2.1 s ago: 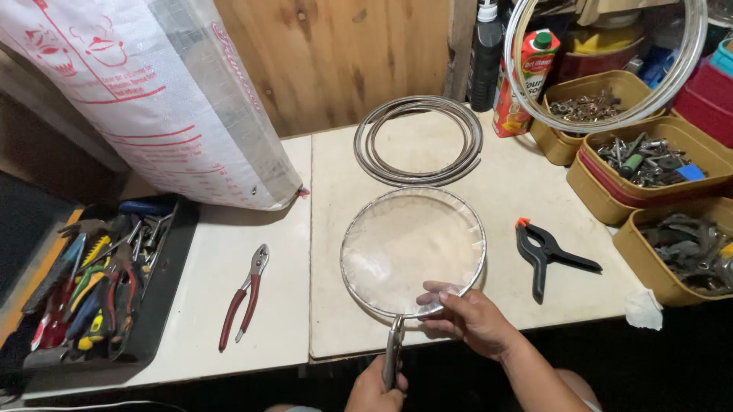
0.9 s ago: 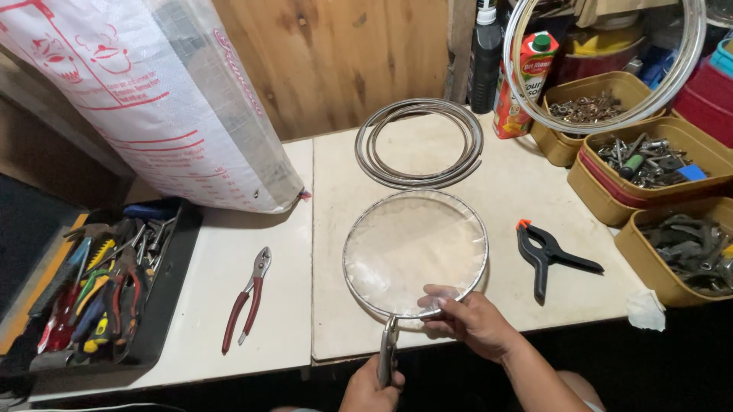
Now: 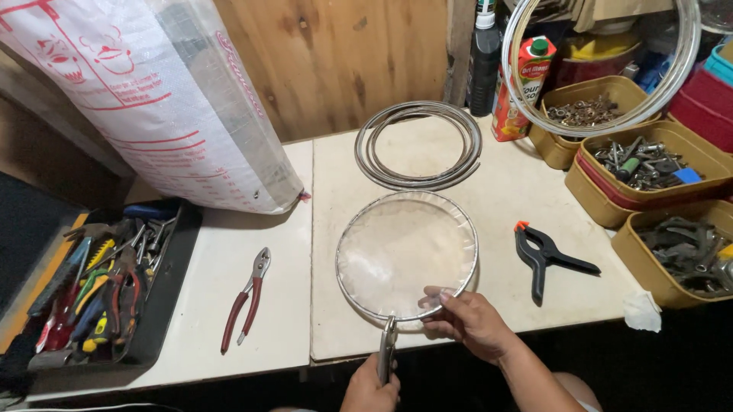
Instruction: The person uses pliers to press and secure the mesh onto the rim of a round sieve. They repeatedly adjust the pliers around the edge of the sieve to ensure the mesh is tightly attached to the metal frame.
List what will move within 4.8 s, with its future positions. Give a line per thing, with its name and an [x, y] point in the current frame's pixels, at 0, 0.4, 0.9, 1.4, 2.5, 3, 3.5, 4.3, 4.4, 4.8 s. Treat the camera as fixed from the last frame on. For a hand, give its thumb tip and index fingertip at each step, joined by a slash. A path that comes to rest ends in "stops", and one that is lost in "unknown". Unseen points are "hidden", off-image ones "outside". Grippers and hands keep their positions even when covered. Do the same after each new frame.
silver locking pliers: [387, 351] [381, 352] [382, 351] [388, 350] [352, 377] [347, 360] [392, 363] [395, 360] stops
left hand: [392, 376]/[397, 365] [388, 385]/[393, 367] [387, 378]/[390, 368] [392, 374]/[396, 364] [329, 388]/[371, 365] [337, 394]/[368, 358] [401, 383]/[393, 337] [401, 404]/[405, 356] [408, 405]/[409, 362] [405, 407]/[407, 356]
right hand: [441, 294]/[425, 295] [441, 294]/[423, 305] [439, 297]/[423, 305] [436, 300]/[423, 310] [447, 290]/[434, 284] stops

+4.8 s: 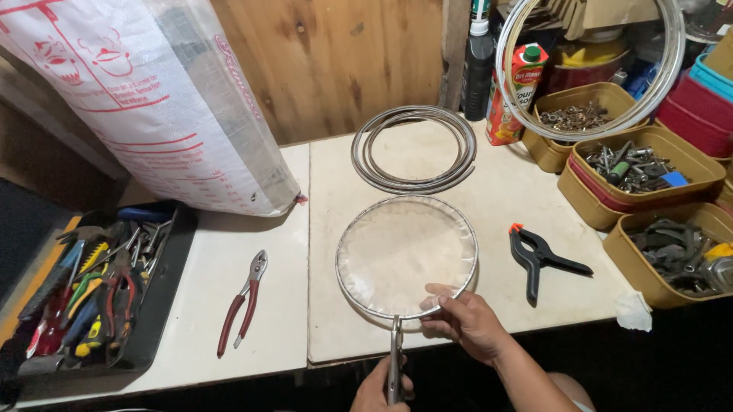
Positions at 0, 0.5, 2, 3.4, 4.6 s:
left hand: [402, 409]/[404, 358] [421, 403]/[414, 361] [411, 406]/[404, 363] [394, 396]/[402, 367] [407, 396]/[410, 364]

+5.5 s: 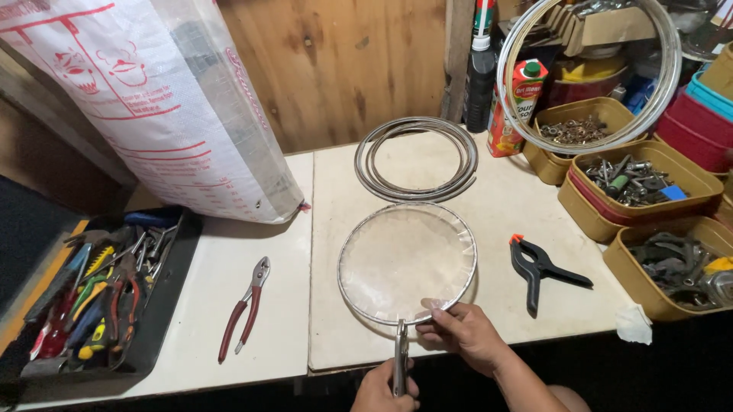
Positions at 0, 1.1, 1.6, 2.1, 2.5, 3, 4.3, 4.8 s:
right hand: [432, 312]/[421, 310] [447, 299]/[430, 298] [448, 300]/[435, 290] [439, 305]/[433, 289] [437, 306]/[431, 291] [439, 305]/[432, 291] [440, 303]/[428, 296] [445, 301]/[430, 298]

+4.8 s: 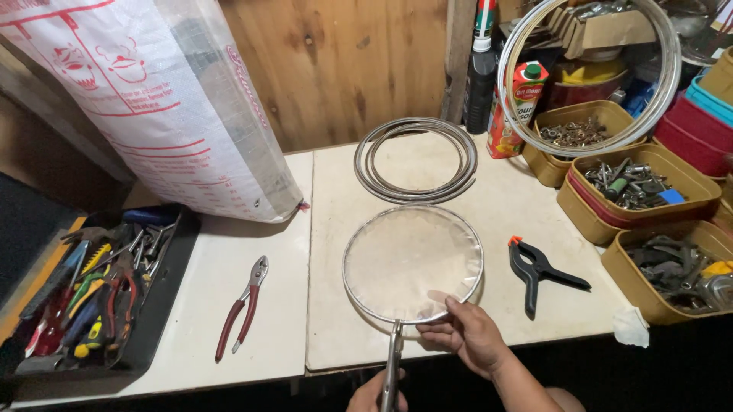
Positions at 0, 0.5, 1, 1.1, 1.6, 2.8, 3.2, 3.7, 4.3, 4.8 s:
left hand: [399, 396]/[406, 375] [407, 397]/[404, 365] [407, 395]/[404, 359] [406, 405]/[405, 360] [415, 396]/[410, 362] [404, 395]/[401, 362] [402, 401]/[404, 366] [401, 390]/[401, 362] [404, 396]/[402, 362] [412, 398]/[407, 361]

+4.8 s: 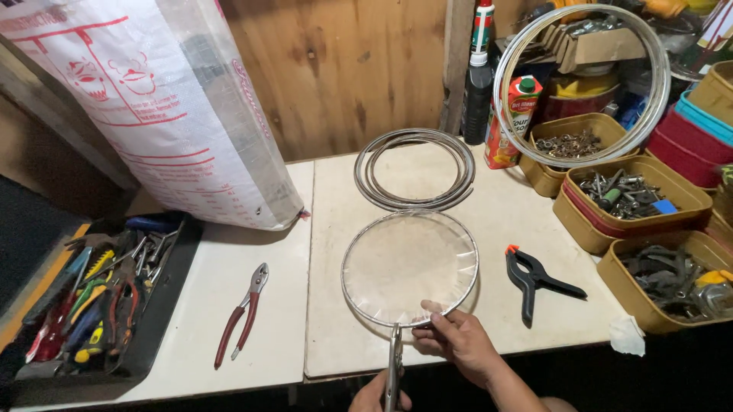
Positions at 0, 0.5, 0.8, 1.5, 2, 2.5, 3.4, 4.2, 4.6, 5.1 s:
silver locking pliers: [394, 368] [402, 368] [405, 368] [392, 364] [362, 373] [324, 360] [343, 372] [373, 391] [390, 374] [392, 372]
left hand: [409, 404]/[404, 367] [413, 409]/[411, 370] [418, 408]/[416, 373] [399, 407]/[405, 374] [369, 410]/[364, 376] [341, 395]/[341, 362] [348, 387]/[341, 346] [368, 367]/[369, 364] [402, 399]/[396, 358] [400, 410]/[401, 382]
right hand: [433, 316]/[424, 304] [431, 315]/[422, 303] [430, 317]/[423, 303] [431, 317]/[423, 308] [448, 303]/[431, 299] [448, 308]/[430, 300] stops

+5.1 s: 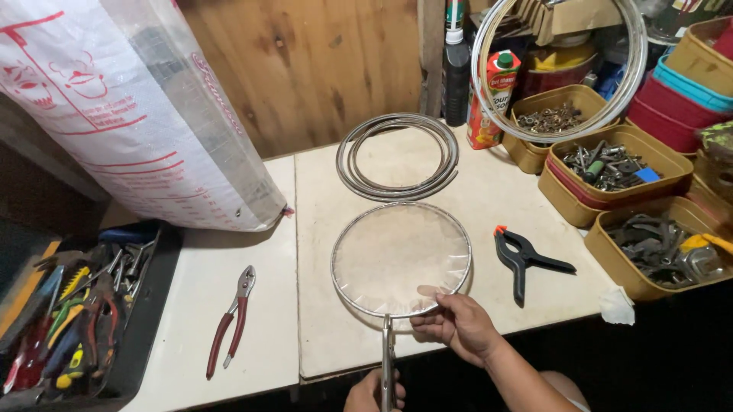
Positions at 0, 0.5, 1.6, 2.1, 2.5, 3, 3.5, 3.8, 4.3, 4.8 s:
left hand: [398, 400]/[398, 371] [403, 385]/[403, 383] outside/[399, 385] [405, 409]/[405, 384] [412, 410]/[411, 379] [421, 409]/[413, 374] [419, 409]/[412, 374] [408, 408]/[409, 376] [416, 409]/[412, 374] [414, 406]/[411, 368]
right hand: [437, 296]/[419, 292] [435, 299]/[418, 295] [433, 300]/[419, 293] [432, 300]/[418, 294] [432, 301]/[417, 294] [432, 300]/[417, 293] [428, 300]/[416, 293] [426, 301]/[414, 299] [422, 304]/[409, 308] [421, 306]/[409, 306]

